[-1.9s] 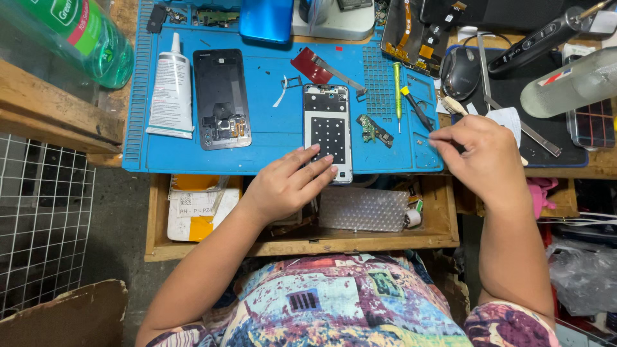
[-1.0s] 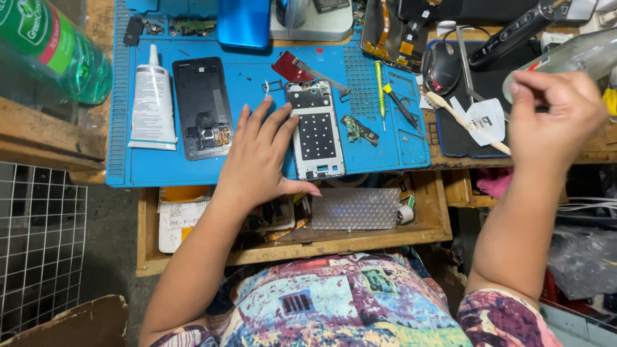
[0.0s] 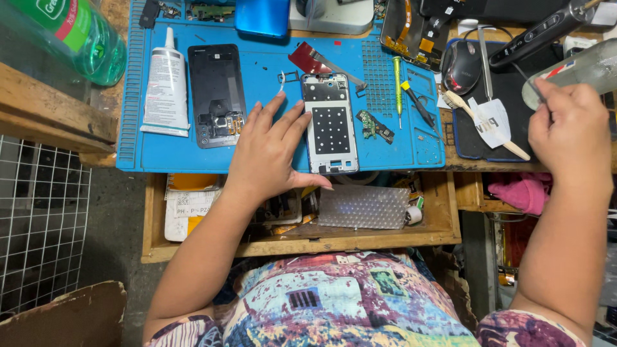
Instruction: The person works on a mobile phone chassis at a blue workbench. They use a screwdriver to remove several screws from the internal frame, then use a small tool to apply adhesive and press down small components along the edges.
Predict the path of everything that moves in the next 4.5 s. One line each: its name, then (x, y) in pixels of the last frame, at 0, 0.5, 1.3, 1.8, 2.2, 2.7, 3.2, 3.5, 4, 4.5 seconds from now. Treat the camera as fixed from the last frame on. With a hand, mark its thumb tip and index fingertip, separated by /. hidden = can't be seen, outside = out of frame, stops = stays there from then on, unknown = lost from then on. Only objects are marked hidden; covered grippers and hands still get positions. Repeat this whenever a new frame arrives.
slim metal utility knife: (536, 87) (399, 75) (390, 90) stops
right hand: (547, 113)/(541, 94) (397, 76)/(388, 69) (311, 74)/(311, 67) (310, 76)/(309, 71) (310, 83)/(309, 77) (313, 76)/(311, 68) (311, 78)/(309, 73) (312, 79)/(310, 74) stops

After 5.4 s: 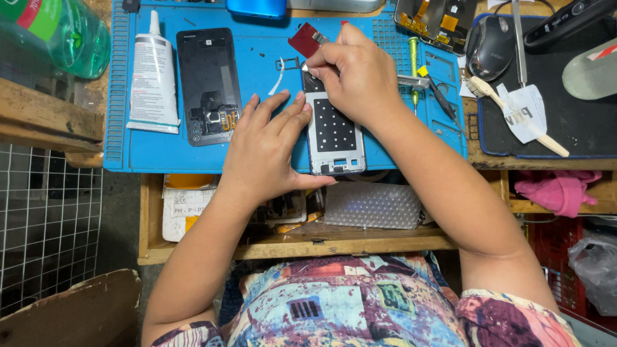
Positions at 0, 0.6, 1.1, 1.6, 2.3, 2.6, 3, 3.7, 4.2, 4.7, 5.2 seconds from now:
slim metal utility knife: (402, 80) (404, 78) (404, 82) (399, 82) (397, 76) (397, 76) (398, 82) (404, 95) (395, 83) (392, 85) (391, 91)
right hand: (316, 71)/(314, 66) (316, 79)/(315, 74) (314, 80)/(314, 76) (314, 64)/(311, 59) (310, 66)/(309, 66) (312, 72)/(308, 68) (314, 82)/(307, 77) (316, 79)/(314, 74) (309, 65)/(309, 61) stops

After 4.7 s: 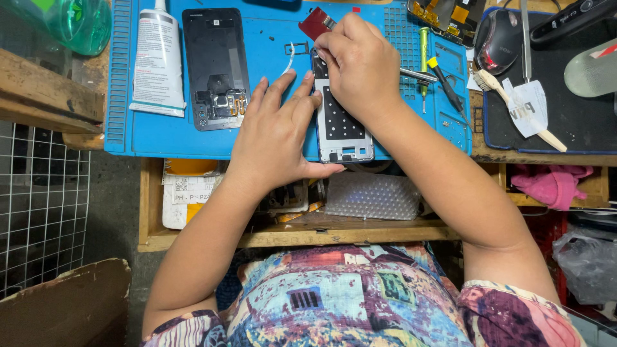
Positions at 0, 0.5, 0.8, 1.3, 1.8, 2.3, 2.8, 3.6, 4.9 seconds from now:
slim metal utility knife: (405, 72) (404, 79) (405, 77) (412, 75) (415, 73) (414, 71) (412, 73) (414, 76) (417, 88)
left hand: (338, 172)/(313, 97) (338, 171)/(314, 98) (338, 172)/(314, 99) (337, 170)/(314, 99) (338, 169)/(315, 100) (337, 169)/(315, 98) (337, 170)/(316, 99) (336, 168)/(316, 98) (333, 181)/(300, 37)
right hand: (321, 51)/(320, 47) (324, 53)/(323, 48) (324, 53)/(323, 51) (325, 51)/(324, 43) (328, 53)/(327, 44) (327, 55)/(326, 46) (328, 53)/(326, 46) (326, 65)/(327, 59) (333, 75)/(330, 67)

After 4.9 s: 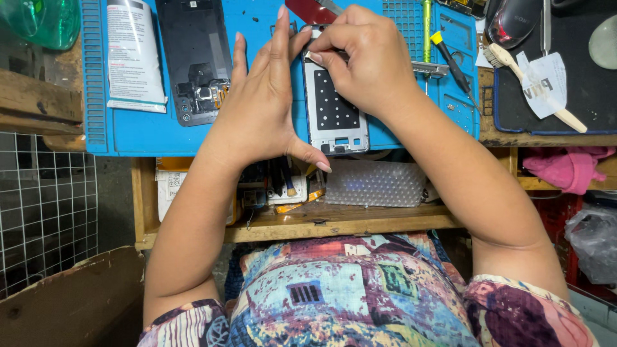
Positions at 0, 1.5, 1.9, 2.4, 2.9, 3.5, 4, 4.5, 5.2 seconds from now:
slim metal utility knife: (416, 67) (409, 71) (409, 67) (409, 68) (411, 68) (379, 30) (329, 62) (348, 77) (357, 95)
left hand: (324, 174)/(275, 13) (325, 175)/(283, 22) (326, 174)/(282, 20) (328, 175)/(282, 20) (328, 173)/(282, 22) (327, 172)/(281, 23) (326, 169)/(275, 21) (327, 173)/(278, 25) (330, 174)/(285, 25)
right hand: (321, 55)/(316, 46) (320, 61)/(318, 54) (318, 63)/(317, 58) (319, 61)/(317, 58) (318, 68)/(314, 62) (323, 56)/(318, 53) (312, 72)/(311, 62) (327, 80)/(319, 79) (320, 98)/(316, 91)

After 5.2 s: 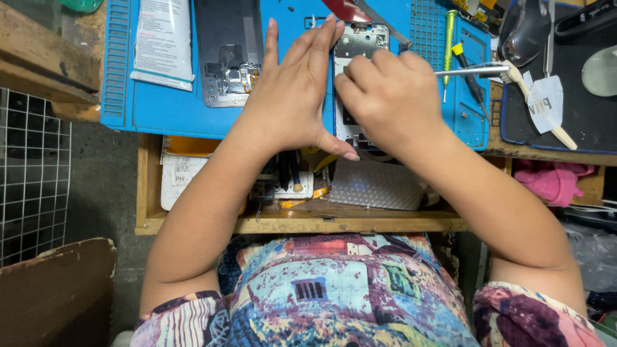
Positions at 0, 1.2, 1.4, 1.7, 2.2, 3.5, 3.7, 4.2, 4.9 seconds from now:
phone chassis with black dotted panel: (362, 85) (362, 85) (356, 88) (355, 83) (346, 85) (347, 72) (349, 73) (350, 78) (357, 85)
slim metal utility knife: (445, 73) (591, 111) stops
black electric rotary tool with thin metal shaft: (588, 18) (588, 18) (588, 18) (588, 18) (588, 18) outside outside (447, 195) (414, 202)
left hand: (350, 167)/(324, 18) (314, 62)/(317, 53) (314, 70)/(320, 34) (354, 72)/(360, 2) (344, 83)/(330, 39) (331, 90)/(302, 84) (335, 95)/(316, 55) (335, 102)/(337, 74) (340, 116)/(351, 62)
right hand: (350, 92)/(347, 85) (355, 158)/(409, 108) (330, 158)/(402, 94) (336, 152)/(415, 85) (364, 144)/(408, 86) (607, 1)/outside outside (441, 199)/(443, 159) (399, 216)/(388, 183)

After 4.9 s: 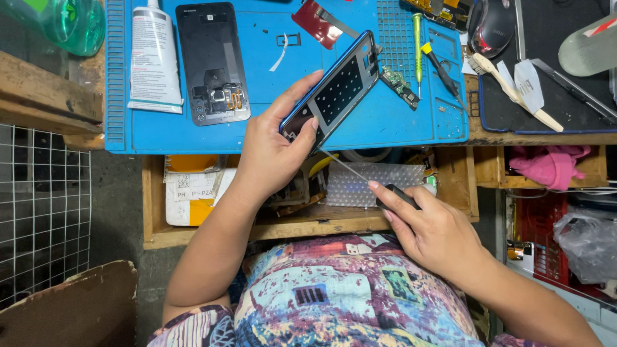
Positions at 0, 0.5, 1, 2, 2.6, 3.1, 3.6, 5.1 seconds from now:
black electric rotary tool with thin metal shaft: (405, 200) (409, 194) (403, 200) (424, 182) (421, 186) (418, 197) (418, 197) (410, 203)
right hand: (388, 215)/(372, 183) (393, 212)/(379, 178) (384, 220)/(369, 187) (406, 204)/(387, 168) (402, 203)/(386, 170) (400, 217)/(385, 182) (400, 214)/(386, 182) (394, 220)/(382, 190)

